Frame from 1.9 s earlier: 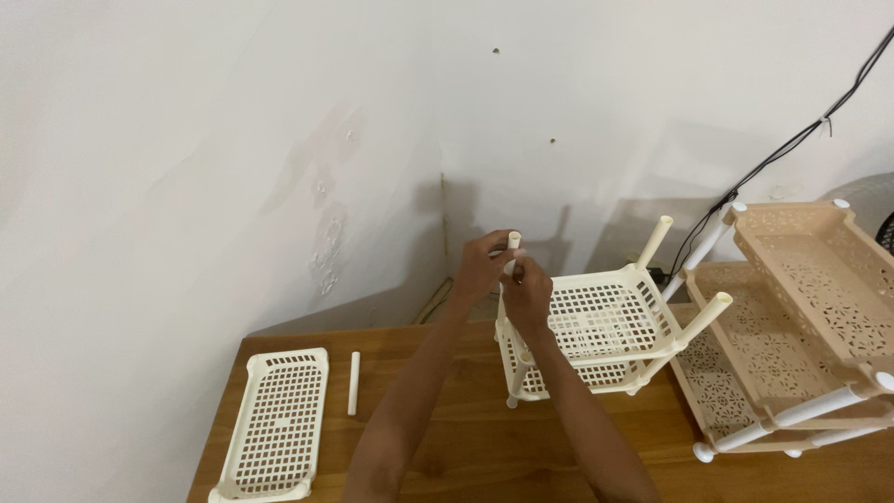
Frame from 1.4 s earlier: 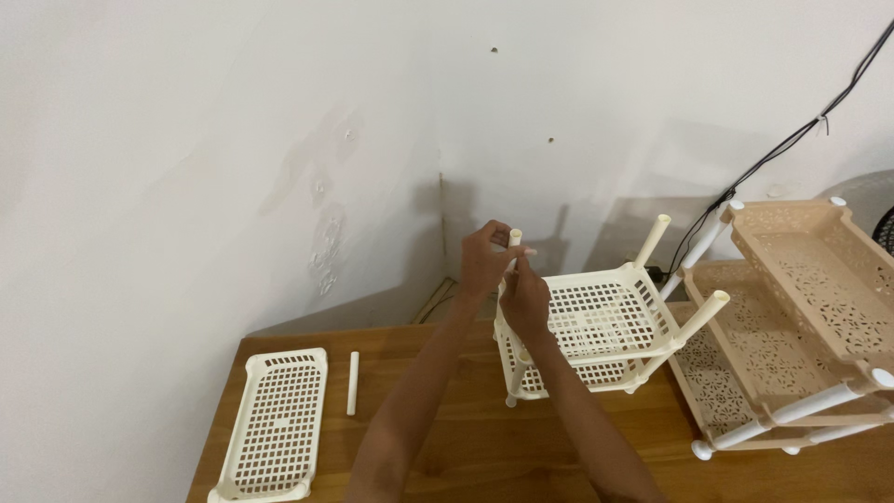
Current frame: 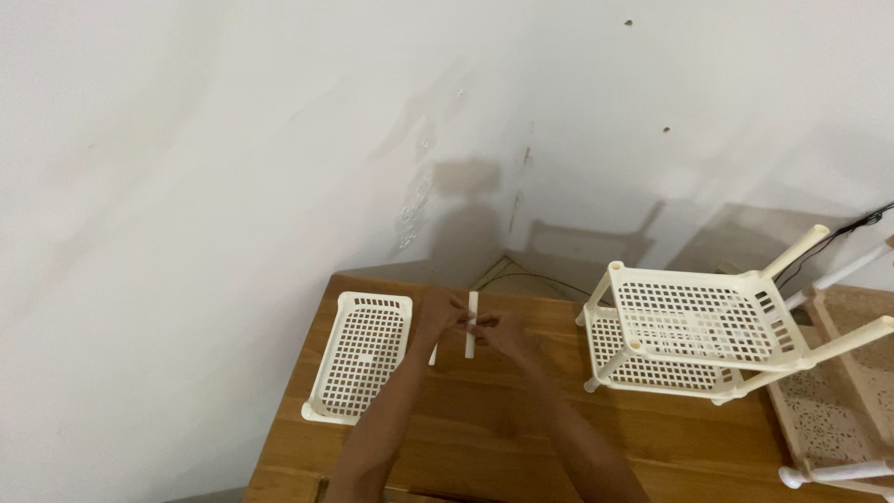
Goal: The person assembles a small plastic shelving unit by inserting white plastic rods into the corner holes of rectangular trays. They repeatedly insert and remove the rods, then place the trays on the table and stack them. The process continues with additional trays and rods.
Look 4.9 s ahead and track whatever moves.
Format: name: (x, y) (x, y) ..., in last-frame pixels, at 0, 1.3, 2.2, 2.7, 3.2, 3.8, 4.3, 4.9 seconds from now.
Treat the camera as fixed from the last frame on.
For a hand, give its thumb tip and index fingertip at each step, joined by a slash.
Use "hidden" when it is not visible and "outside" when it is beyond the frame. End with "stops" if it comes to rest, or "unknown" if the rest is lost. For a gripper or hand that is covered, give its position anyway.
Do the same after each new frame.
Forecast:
white plastic rod: (471, 324) (445, 337) stops
left hand: (473, 314)/(465, 310) (438, 321)/(435, 312) (469, 295)/(467, 291) (587, 248)/(588, 244) (767, 278)/(765, 268) (878, 353)/(881, 331) (859, 368)/(874, 335) (858, 370)/(869, 338)
right hand: (470, 328)/(474, 322) (449, 339)/(456, 340) (478, 312)/(485, 301) (590, 264)/(589, 252) (794, 288)/(803, 275) (869, 338)/outside (880, 339)/outside (865, 345)/(882, 329)

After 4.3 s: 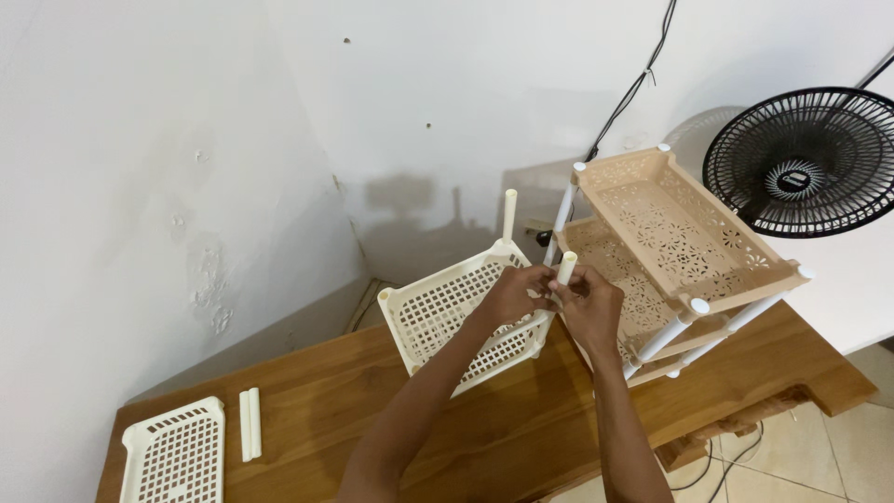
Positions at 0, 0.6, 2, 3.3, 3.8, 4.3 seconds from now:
white plastic rod: (563, 277) (564, 279) (458, 274) (263, 398) (268, 406) (258, 409)
left hand: (557, 309)/(559, 277) (558, 311)/(560, 280) (456, 271)/(455, 256) (264, 390)/(261, 385) (256, 410)/(245, 410) (260, 410)/(250, 409)
right hand: (553, 283)/(560, 273) (548, 291)/(555, 273) (456, 284)/(460, 266) (265, 396)/(274, 389) (270, 403)/(279, 397) (264, 406)/(275, 400)

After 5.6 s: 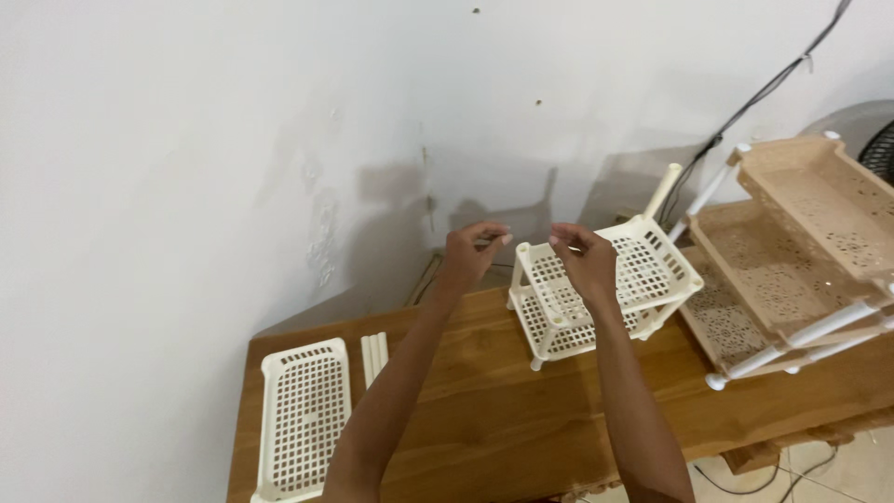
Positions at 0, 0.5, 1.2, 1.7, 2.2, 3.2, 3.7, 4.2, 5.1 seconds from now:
white plastic rod: (662, 191) (662, 191) (659, 200) (659, 198) (662, 194) (656, 199) (656, 191) (662, 192) (597, 199)
left hand: (507, 238)/(507, 229) (652, 235)/(650, 224) (672, 203)/(660, 194) (675, 201)/(671, 193) (677, 197)/(669, 193) (668, 207)/(662, 202) (672, 202)/(668, 192) (669, 206)/(667, 195) (613, 197)/(609, 182)
right hand: (553, 241)/(556, 227) (676, 246)/(679, 232) (666, 218)/(675, 206) (671, 206)/(667, 209) (671, 203)/(672, 206) (675, 199)/(665, 205) (668, 205)/(666, 198) (669, 203)/(673, 191) (605, 206)/(608, 193)

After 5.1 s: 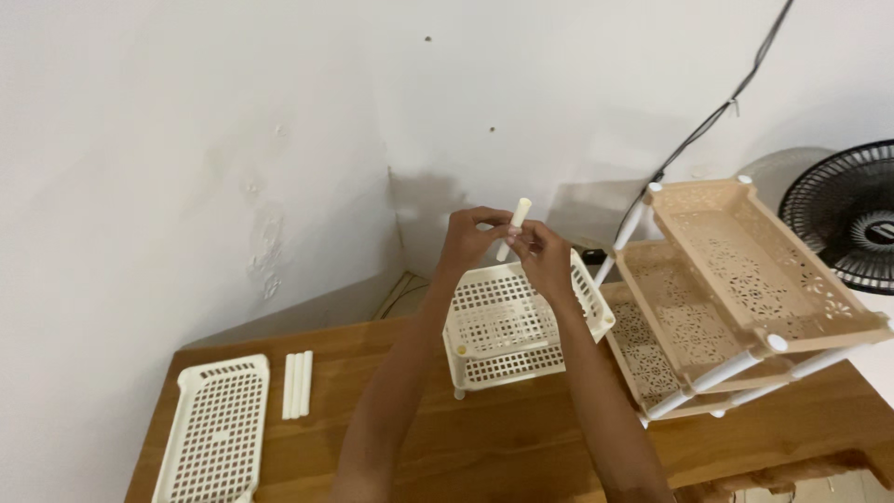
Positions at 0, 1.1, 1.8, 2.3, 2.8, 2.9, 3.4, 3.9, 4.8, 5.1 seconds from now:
white plastic rod: (513, 229) (306, 350) (317, 374) stops
left hand: (515, 230)/(513, 214) (315, 342)/(309, 334) (308, 373)/(299, 360) (301, 361)/(299, 354) (297, 358)/(292, 345) (300, 366)/(294, 354) (308, 374)/(295, 358) (309, 376)/(298, 362) (304, 364)/(297, 350) (325, 335)/(319, 325)
right hand: (509, 238)/(514, 225) (311, 354)/(318, 341) (321, 374)/(335, 369) (315, 375)/(330, 374) (323, 378)/(334, 373) (321, 380)/(331, 372) (317, 375)/(327, 368) (318, 374)/(327, 363) (326, 369)/(339, 359) (326, 339)/(338, 331)

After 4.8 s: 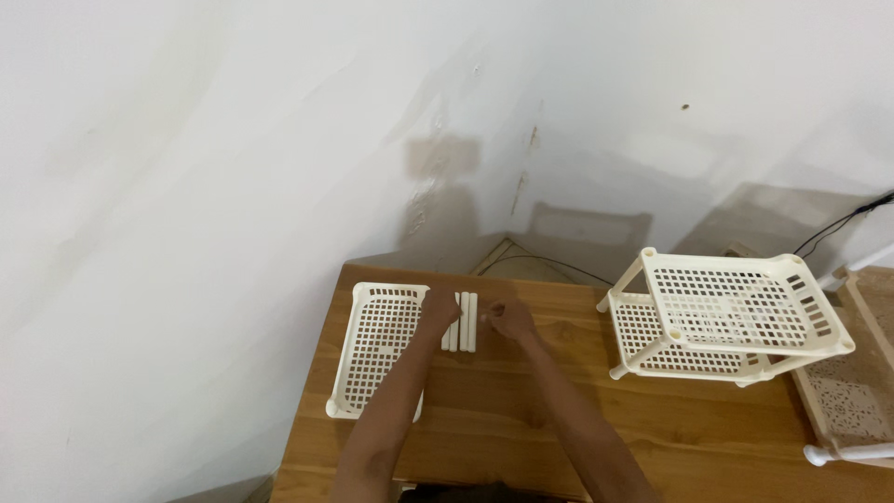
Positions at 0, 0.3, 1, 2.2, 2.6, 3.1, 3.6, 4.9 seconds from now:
white perforated plastic tray: (739, 305) (739, 305) (739, 305) (730, 303) (740, 301) (742, 301) (738, 298) (763, 293)
left hand: (462, 306)/(455, 292) (501, 284)/(494, 273) (668, 268)/(651, 260) (656, 264)/(644, 258) (657, 262)/(661, 277) (657, 288)/(689, 310) (642, 288)/(674, 303) (668, 272)/(656, 259)
right hand: (481, 317)/(490, 309) (507, 289)/(514, 284) (749, 270)/(755, 255) (816, 288)/(804, 287) (828, 301)/(803, 298) (824, 299)/(795, 301) (830, 302)/(797, 301) (859, 294)/(823, 289)

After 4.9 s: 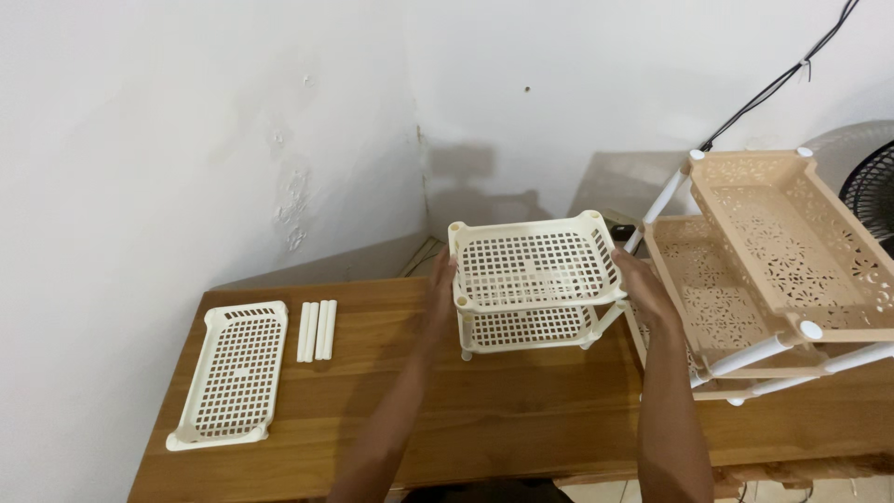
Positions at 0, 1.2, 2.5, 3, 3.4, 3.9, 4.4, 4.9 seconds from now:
white perforated plastic tray: (534, 265) (325, 300) (227, 374) (229, 372) (221, 374) (221, 374) (232, 382) (225, 379)
left hand: (450, 260)/(455, 249) (253, 283)/(265, 281) (215, 439)/(228, 437) (218, 433)/(230, 430) (216, 445)/(225, 465) (217, 384)/(225, 386) (239, 377)/(221, 365) (217, 373)/(209, 346)
right hand: (616, 251)/(604, 250) (418, 287)/(434, 280) (261, 304)/(265, 298) (259, 302)/(263, 302) (256, 299)/(264, 297) (292, 299)/(301, 290) (279, 370)/(276, 344) (275, 385)/(289, 358)

